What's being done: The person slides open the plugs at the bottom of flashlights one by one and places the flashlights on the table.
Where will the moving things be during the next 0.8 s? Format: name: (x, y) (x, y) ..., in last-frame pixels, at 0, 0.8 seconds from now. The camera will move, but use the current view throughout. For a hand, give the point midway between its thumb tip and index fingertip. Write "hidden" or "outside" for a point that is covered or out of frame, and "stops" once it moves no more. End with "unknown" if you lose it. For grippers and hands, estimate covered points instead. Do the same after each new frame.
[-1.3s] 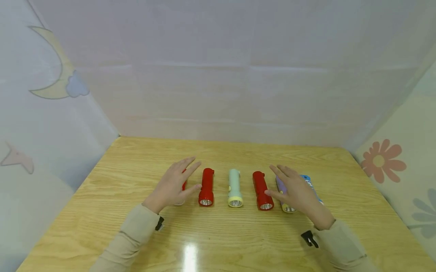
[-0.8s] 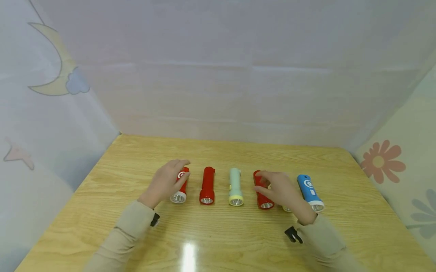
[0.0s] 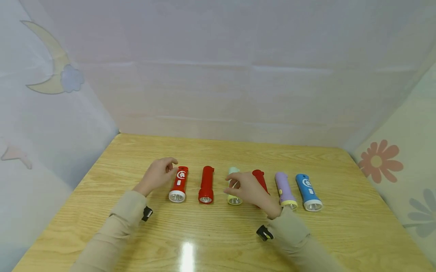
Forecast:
right hand: (229, 188) (202, 188)

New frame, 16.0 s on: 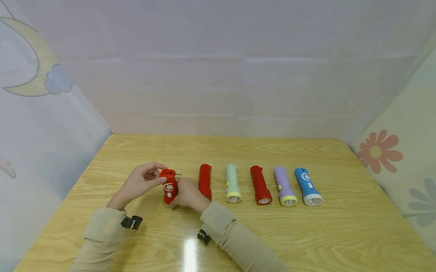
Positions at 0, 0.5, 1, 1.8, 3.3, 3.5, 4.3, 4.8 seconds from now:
red flashlight with white head and logo: (170, 187) (170, 188) (170, 188) (169, 186) (170, 182) (170, 182) (171, 180) (172, 179)
left hand: (171, 175) (170, 174) (171, 172) (171, 168) (172, 165) (172, 165) (174, 164) (175, 163)

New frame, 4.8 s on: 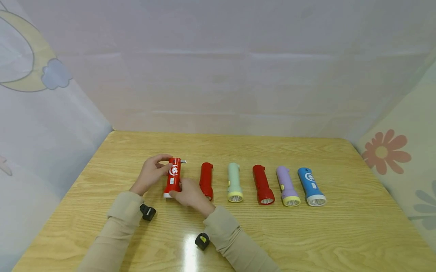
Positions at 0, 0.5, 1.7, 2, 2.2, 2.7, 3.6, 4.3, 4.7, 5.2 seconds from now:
left hand: (176, 162) (176, 163) (178, 166) (178, 167) (178, 167) (179, 167) (178, 166) (182, 171) (188, 177) (190, 176)
right hand: (176, 192) (176, 191) (176, 191) (177, 192) (178, 192) (179, 192) (182, 185) (194, 188) (205, 192) (215, 194)

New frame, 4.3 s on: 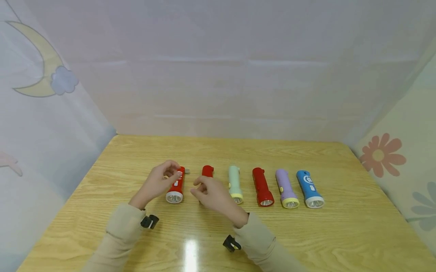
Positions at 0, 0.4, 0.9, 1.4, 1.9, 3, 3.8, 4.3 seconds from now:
left hand: (184, 173) (189, 179) (191, 178) (193, 173) (198, 165) (206, 166) stops
right hand: (195, 189) (206, 193) (216, 195) (219, 191) (218, 188) (211, 191) stops

